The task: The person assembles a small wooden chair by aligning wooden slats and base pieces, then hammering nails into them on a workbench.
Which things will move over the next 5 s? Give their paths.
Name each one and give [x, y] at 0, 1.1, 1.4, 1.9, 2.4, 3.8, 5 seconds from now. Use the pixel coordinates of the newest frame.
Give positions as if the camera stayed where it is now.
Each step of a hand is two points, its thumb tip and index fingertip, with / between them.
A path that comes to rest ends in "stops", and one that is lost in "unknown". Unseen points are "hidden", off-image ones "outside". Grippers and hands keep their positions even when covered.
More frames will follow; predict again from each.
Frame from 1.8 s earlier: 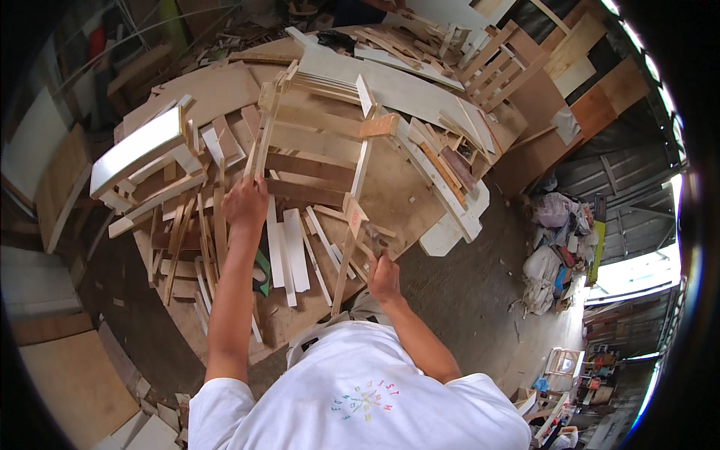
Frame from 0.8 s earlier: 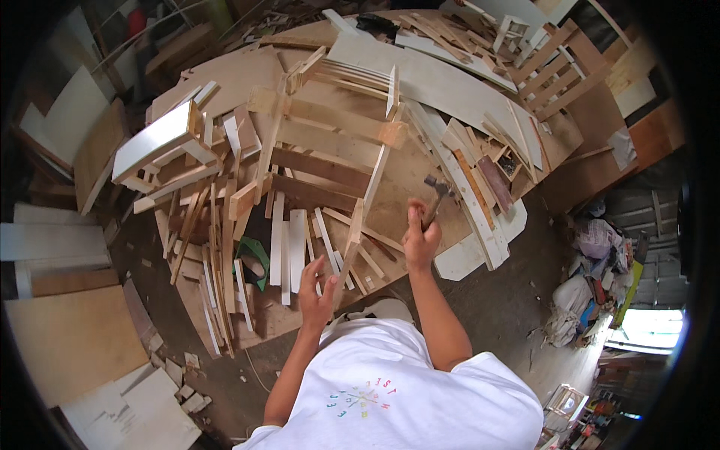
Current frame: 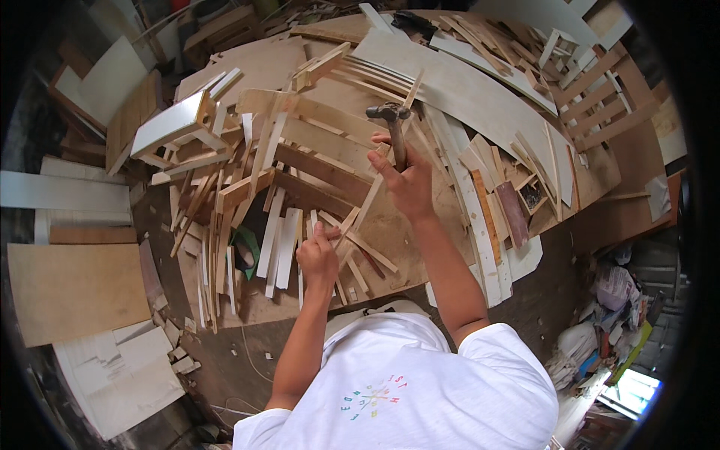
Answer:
small slatted wooden chair: [321, 163] [328, 160] [322, 160] [326, 154] [324, 153] [364, 159] [429, 172]
claw hammer: [395, 135] [405, 246] [374, 247] [369, 251] [379, 240] [497, 205] [386, 225]
left hand: [319, 224]/[333, 233] [337, 217]/[344, 220] [329, 215]/[337, 219] [325, 218]/[334, 220] [328, 218]/[334, 220] [324, 237]/[321, 223] [449, 292]/[438, 252]
right hand: [371, 154]/[377, 139] [405, 246]/[395, 249] [377, 248]/[368, 251] [373, 241]/[364, 246] [377, 241]/[371, 243] [489, 195]/[487, 196] [400, 247]/[399, 235]

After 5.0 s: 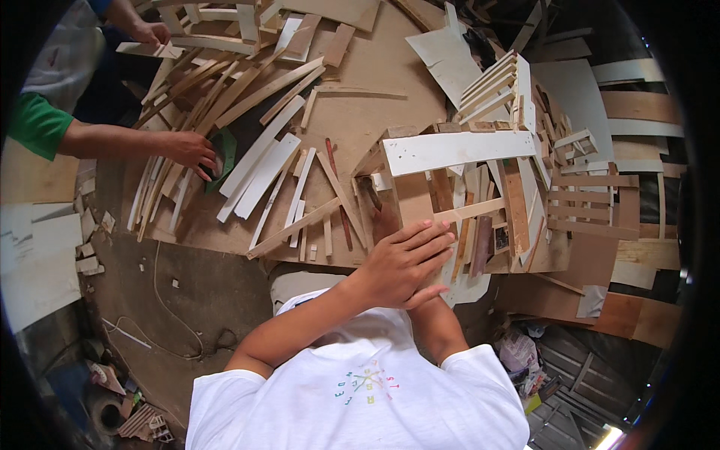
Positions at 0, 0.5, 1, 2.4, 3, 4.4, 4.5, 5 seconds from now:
small slatted wooden chair: [456, 174] [453, 172] [452, 174] [448, 168] [490, 158] [508, 151] [511, 132] [452, 102]
claw hammer: [375, 200] [376, 198] [379, 199] hidden [397, 204] [569, 231] [563, 235] [476, 207]
left hand: [446, 291]/[450, 249] [443, 286]/[448, 251] [442, 287]/[446, 255] [360, 175]/[357, 169] [411, 138]/[417, 127] [441, 126]/[447, 130] [439, 119]/[449, 123] [380, 124]/[386, 122]
right hand: [381, 227]/[381, 216] [384, 222]/[387, 210] [386, 227]/[392, 215] [384, 256]/[386, 244] [385, 224]/[388, 216] [543, 212]/[558, 218] [534, 207]/[549, 215] [485, 202]/[483, 197]

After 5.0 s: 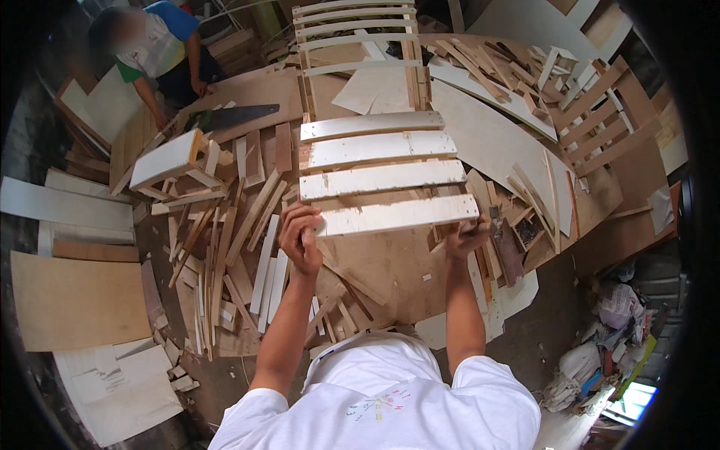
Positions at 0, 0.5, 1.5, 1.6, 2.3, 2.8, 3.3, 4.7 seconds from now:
small slatted wooden chair: [377, 152] [381, 157] [393, 155] stops
claw hammer: [470, 225] [476, 234] [387, 250] [428, 268] [366, 262] [399, 253] [397, 247] [370, 256]
left hand: [312, 227]/[320, 218] [302, 175]/[292, 164] [351, 170]/[329, 158] [354, 169]/[331, 156] [354, 170]/[331, 156] [349, 168]/[328, 155] [352, 170]/[331, 157] [346, 171]/[325, 159]
right hand: [473, 218]/[476, 209] [458, 235]/[476, 236] [379, 283]/[388, 279] [372, 288]/[384, 283] [369, 282]/[382, 289] [368, 272]/[384, 280] [365, 273]/[376, 277] [362, 283]/[373, 293]

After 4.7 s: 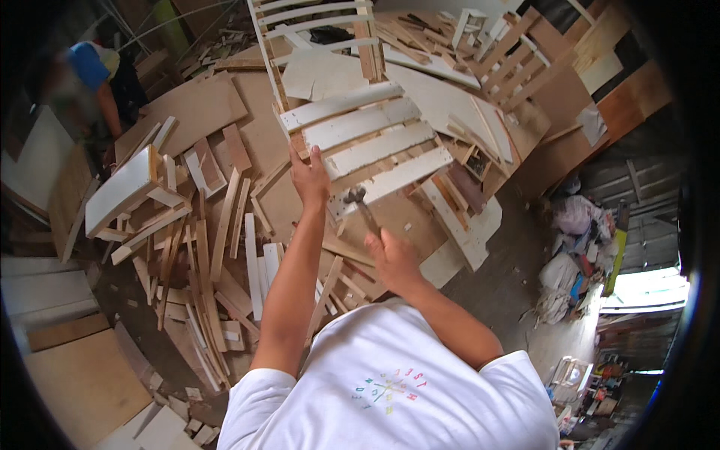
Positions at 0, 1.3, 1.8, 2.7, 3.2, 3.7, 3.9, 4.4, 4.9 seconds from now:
small slatted wooden chair: [358, 124] [353, 125] [348, 122] [343, 126] [346, 124] [348, 121] [348, 116] [366, 121] [362, 119]
claw hammer: [367, 214] [449, 159] [457, 148] [422, 134] [423, 131] [423, 137] [429, 137] [447, 117] [378, 125]
left hand: [315, 149]/[289, 144] [310, 191]/[303, 203] [300, 184]/[300, 194] [299, 172]/[301, 181] [299, 179]/[293, 181] [300, 168]/[297, 167] [294, 166]/[290, 160] [306, 194]/[317, 182] [303, 210]/[300, 207]
right hand: [369, 239]/[380, 247] [439, 167]/[445, 160] [439, 156]/[447, 173] [422, 141]/[411, 144] [422, 138]/[411, 141] [418, 145]/[409, 144] [422, 149]/[413, 143] [441, 139]/[438, 146] [367, 160]/[391, 153]

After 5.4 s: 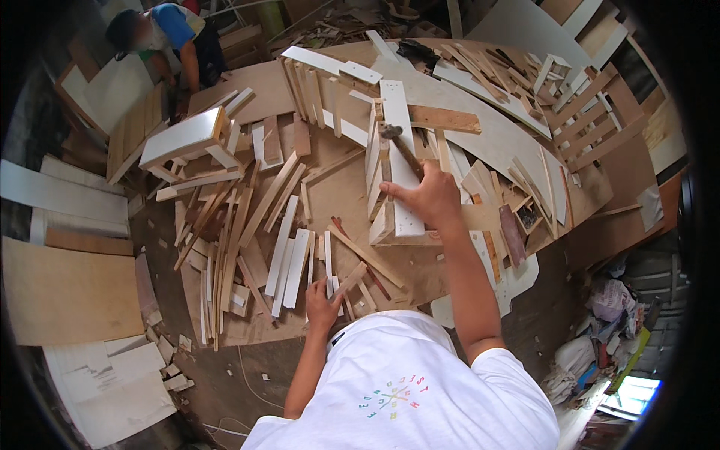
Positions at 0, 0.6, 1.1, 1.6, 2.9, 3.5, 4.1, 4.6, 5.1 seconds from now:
small slatted wooden chair: [388, 152] [395, 157] [399, 171] stops
claw hammer: [405, 151] [411, 149] [402, 293] [404, 313] [453, 266] [419, 275] [439, 218] [418, 211] [416, 171]
thin wooden strip: [348, 283] [299, 295] [280, 304] [381, 315] [480, 274] [412, 253] [395, 259] [422, 204] [420, 205]
left hand: [341, 294]/[326, 277] [321, 293]/[315, 281] [320, 280]/[315, 262] [379, 294]/[379, 290] [419, 296]/[417, 285] [367, 282]/[366, 271] [406, 283]/[400, 276] [394, 268]/[385, 264] [385, 265]/[386, 269]
right hand: [383, 188]/[421, 175] [380, 179]/[422, 174] [376, 301]/[381, 299] [390, 332]/[399, 320] [445, 283]/[444, 280] [422, 298]/[431, 285] [425, 238]/[436, 230] [404, 226]/[418, 221] [412, 172]/[415, 163]

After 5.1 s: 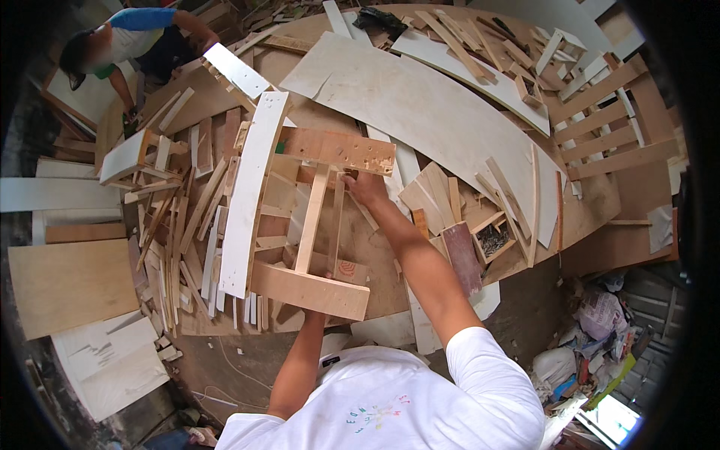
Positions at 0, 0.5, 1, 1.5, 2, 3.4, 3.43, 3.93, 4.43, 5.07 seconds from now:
claw hammer: [351, 175] [357, 178] [359, 177] [382, 190] [389, 280] [509, 275] [509, 273] [514, 231] [508, 224] [516, 232]
left hand: [317, 274]/[320, 277] [318, 277]/[316, 281] [312, 276]/[317, 278] [310, 284]/[302, 279] [279, 297]/[270, 288] [481, 253]/[482, 250] [481, 250]/[482, 247] [476, 251]/[474, 247] stops
right hand: [344, 177]/[351, 165] [350, 173]/[356, 165] [348, 177]/[357, 167] [369, 199]/[379, 197] [380, 293]/[387, 288] [507, 285]/[502, 284] [508, 283]/[503, 282] [517, 243]/[512, 237] [512, 236]/[505, 234] [519, 242]/[513, 237]

